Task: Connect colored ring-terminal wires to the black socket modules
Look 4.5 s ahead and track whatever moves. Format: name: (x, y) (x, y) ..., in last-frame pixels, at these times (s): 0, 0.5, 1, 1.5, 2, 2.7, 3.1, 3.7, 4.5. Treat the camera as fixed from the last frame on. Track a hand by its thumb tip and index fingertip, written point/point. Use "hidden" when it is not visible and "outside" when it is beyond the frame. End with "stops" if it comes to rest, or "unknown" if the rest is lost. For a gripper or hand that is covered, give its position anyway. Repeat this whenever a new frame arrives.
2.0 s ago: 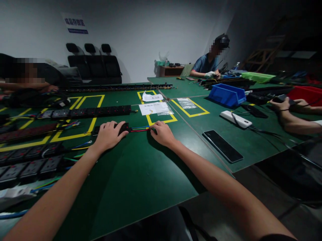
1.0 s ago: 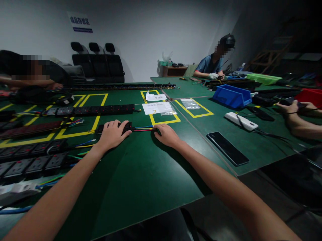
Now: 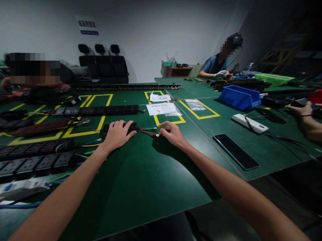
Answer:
right hand: (162, 130)/(159, 128) (161, 132)/(158, 129) (163, 129)/(160, 127) (162, 129)/(160, 128) (161, 133)/(159, 126) (161, 131)/(158, 129) (160, 132)/(157, 125) (156, 132)/(157, 119) (157, 133)/(154, 119)

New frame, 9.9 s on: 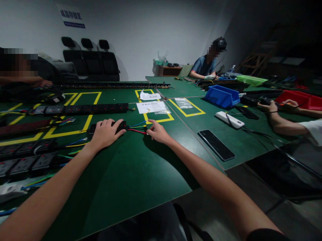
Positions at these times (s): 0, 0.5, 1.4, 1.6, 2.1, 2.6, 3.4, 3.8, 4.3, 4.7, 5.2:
right hand: (148, 132)/(147, 121) (149, 130)/(149, 123) (148, 131)/(148, 130) (149, 130)/(148, 126) (149, 132)/(147, 121) (148, 132)/(148, 119) (146, 131)/(144, 126) (151, 130)/(149, 128) (148, 130)/(143, 121) (151, 130)/(148, 128) (151, 127)/(150, 124)

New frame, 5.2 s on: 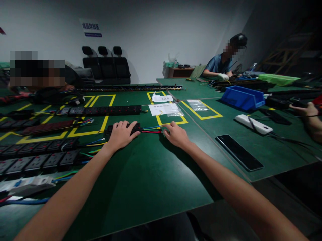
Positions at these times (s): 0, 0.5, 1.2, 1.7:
right hand: (165, 129)/(163, 126) (165, 129)/(162, 127) (168, 132)/(162, 126) (166, 132)/(163, 134)

